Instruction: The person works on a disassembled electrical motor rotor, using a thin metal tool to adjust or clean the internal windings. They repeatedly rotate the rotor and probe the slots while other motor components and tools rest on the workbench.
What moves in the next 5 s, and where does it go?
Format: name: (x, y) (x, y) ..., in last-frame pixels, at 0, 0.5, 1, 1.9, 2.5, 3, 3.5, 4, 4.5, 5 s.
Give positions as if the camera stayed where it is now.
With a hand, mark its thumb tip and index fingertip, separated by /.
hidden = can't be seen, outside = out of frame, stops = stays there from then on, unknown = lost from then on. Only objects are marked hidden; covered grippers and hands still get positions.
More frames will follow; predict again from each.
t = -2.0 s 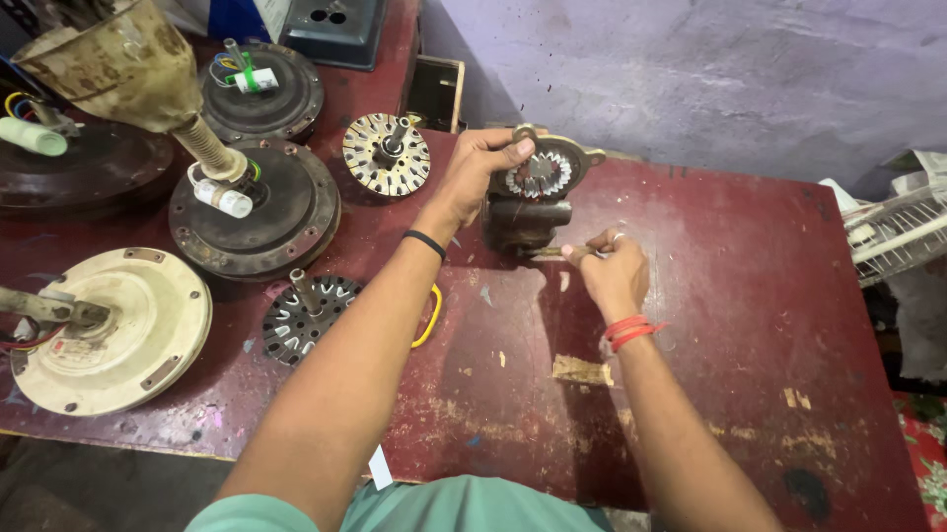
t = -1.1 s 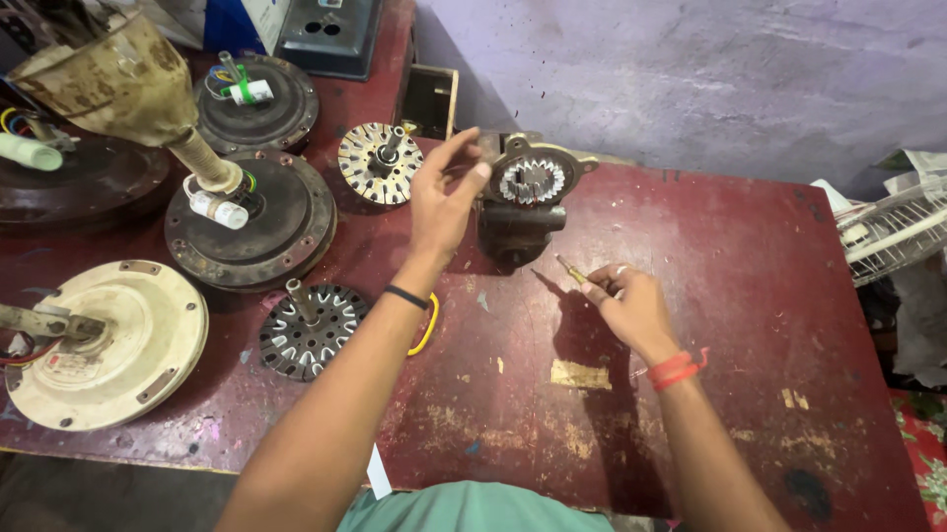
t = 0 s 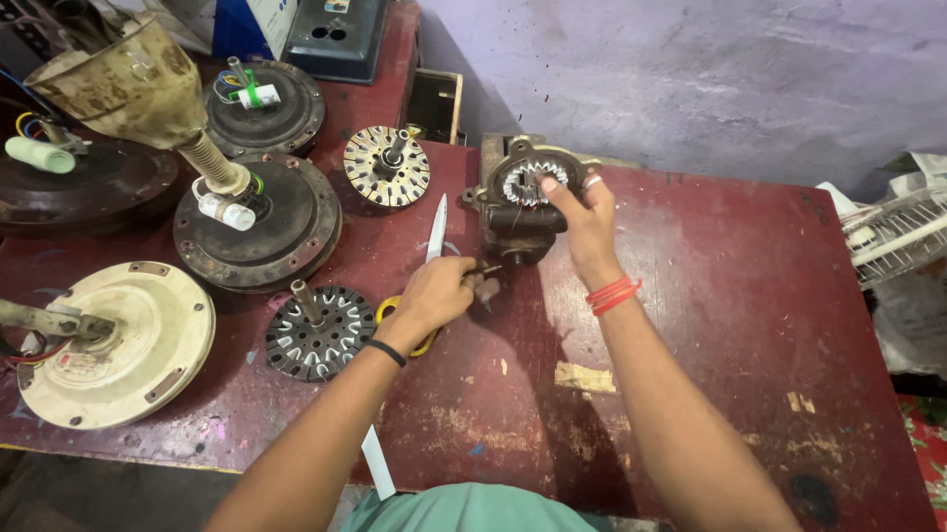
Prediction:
yellow-handled thin screwdriver: (473, 272) (483, 262) (491, 261) (494, 261) (496, 258) (494, 259) (502, 259) (494, 260) (486, 260) (485, 250)
left hand: (470, 278)/(478, 270) (475, 268)/(478, 266) (497, 272)/(488, 262) (498, 264)/(489, 265) (498, 263)/(489, 260) (496, 265)/(487, 262) (505, 269)/(489, 263) (503, 245)/(496, 240) (453, 243)/(455, 242) (447, 222)/(456, 229)
right hand: (549, 182)/(549, 164) (550, 194)/(549, 176) (537, 214)/(553, 173) (571, 165)/(556, 164) (558, 161)/(565, 122) (531, 150)/(532, 140) (525, 153)/(528, 140) stops

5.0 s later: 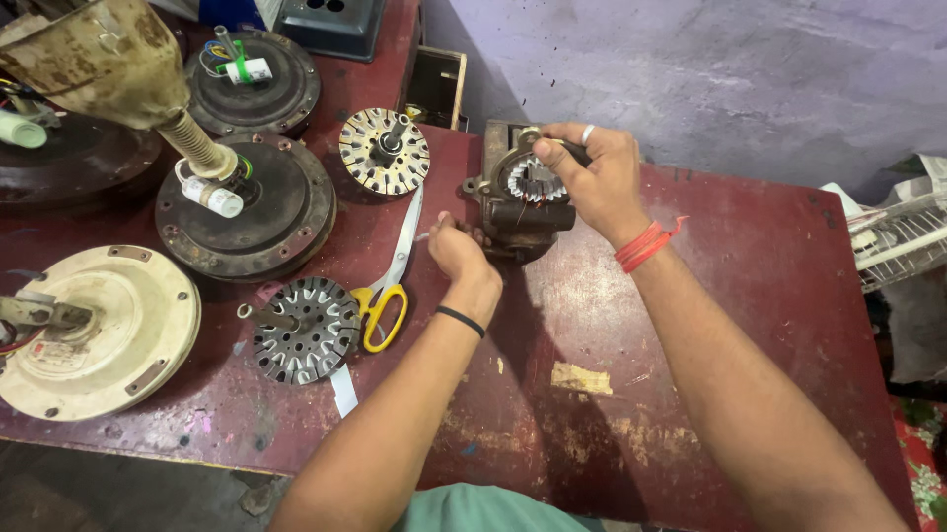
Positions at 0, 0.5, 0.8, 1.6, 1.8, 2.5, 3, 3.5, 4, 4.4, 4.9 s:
yellow-handled thin screwdriver: (485, 247) (467, 239) (483, 222) (478, 254) (483, 252) (481, 243) (486, 244) (450, 234) (465, 297) stops
left hand: (445, 215)/(455, 223) (503, 211)/(468, 209) (516, 200)/(482, 214) (464, 243)/(461, 246) (469, 240)/(467, 244) (490, 231)/(484, 239) (509, 234)/(493, 240) (470, 222)/(455, 229) (478, 240)/(454, 198) (489, 145)/(523, 166) (490, 152)/(522, 145)
right hand: (535, 144)/(542, 133) (535, 145)/(541, 132) (537, 141)/(544, 130) (555, 251)/(586, 210) (531, 254)/(562, 219) (526, 250)/(565, 230) (531, 251)/(563, 230) (546, 243)/(579, 225) (526, 214)/(533, 207) stops

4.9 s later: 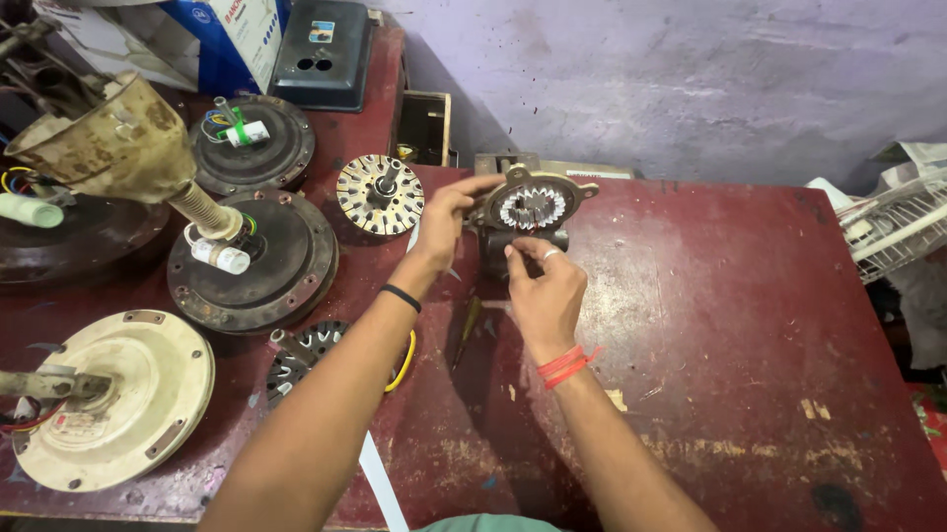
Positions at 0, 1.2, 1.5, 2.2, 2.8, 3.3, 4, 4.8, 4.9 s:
left hand: (473, 194)/(501, 184) (515, 232)/(516, 213) (512, 234)/(516, 211) (516, 234)/(515, 212) (516, 234)/(505, 200) (517, 226)/(492, 196) (517, 234)/(511, 201) stops
right hand: (511, 247)/(517, 241) (518, 256)/(527, 235) (514, 249)/(526, 237) (529, 258)/(531, 246) (526, 241)/(529, 203) (527, 233)/(526, 191) (526, 235)/(550, 185) (528, 228)/(556, 195) (527, 227)/(554, 192)

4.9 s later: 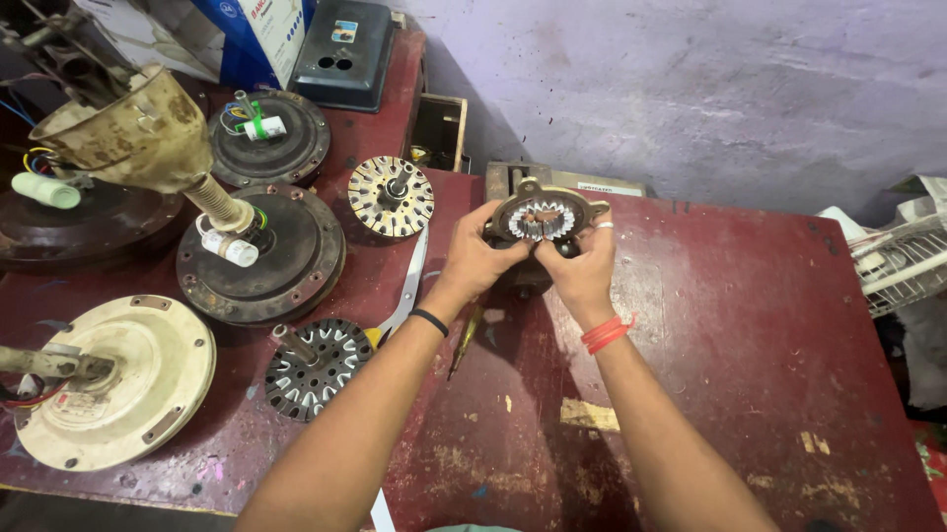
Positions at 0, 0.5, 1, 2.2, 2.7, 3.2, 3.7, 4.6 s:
left hand: (533, 242)/(529, 211) (532, 248)/(530, 214) (528, 252)/(527, 221) (512, 260)/(519, 290) (475, 251)/(479, 272) (614, 313)/(569, 349) (497, 230)/(502, 261) (522, 249)/(527, 282)
right hand: (540, 236)/(569, 203) (494, 362)/(511, 329) (591, 509)/(543, 432) (531, 274)/(528, 257) (545, 258)/(548, 249) (531, 256)/(538, 246) (542, 254)/(567, 246) (544, 251)/(555, 240)

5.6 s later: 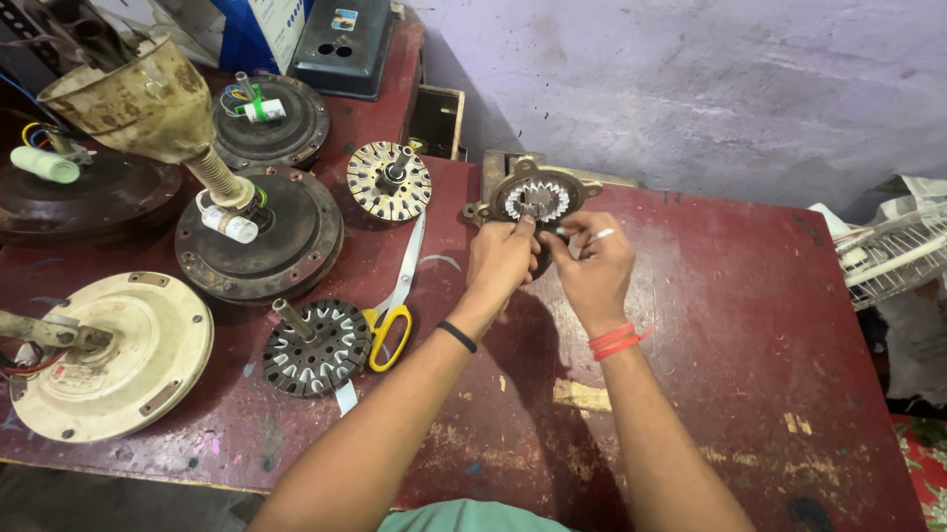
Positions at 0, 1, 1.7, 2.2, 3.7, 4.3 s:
left hand: (528, 215)/(535, 252) (529, 214)/(540, 250) (538, 220)/(541, 247) (525, 217)/(534, 244) (507, 243)/(512, 270) (523, 241)/(481, 213)
right hand: (543, 234)/(564, 220) (547, 228)/(534, 175) (547, 227)/(532, 181) (542, 231)/(532, 179) (536, 231)/(529, 196) (538, 232)/(529, 195)

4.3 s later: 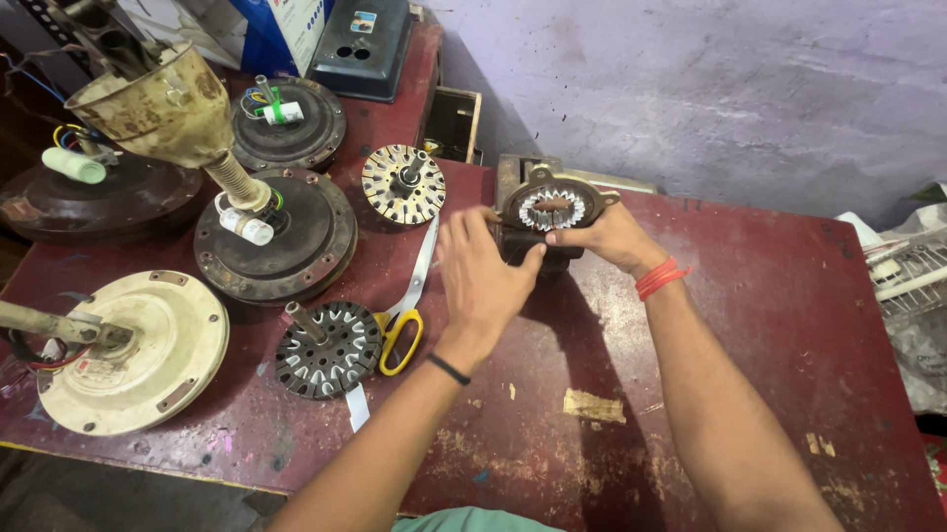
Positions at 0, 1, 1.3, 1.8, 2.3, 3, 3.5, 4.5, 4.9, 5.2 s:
left hand: (534, 252)/(492, 223) (540, 232)/(539, 195) (541, 230)/(538, 194) (539, 232)/(537, 195) (542, 231)/(544, 199) (541, 235)/(543, 212) (539, 240)/(544, 207) (501, 274)/(502, 268) (500, 288)/(500, 283) (510, 287)/(511, 284)
right hand: (549, 242)/(541, 205) (555, 236)/(553, 207) (552, 233)/(551, 203) (550, 235)/(549, 203) (581, 241)/(609, 229) (507, 439)/(504, 374) (611, 382)/(585, 356) (549, 237)/(550, 225) (532, 250)/(534, 234) (529, 251)/(535, 239)

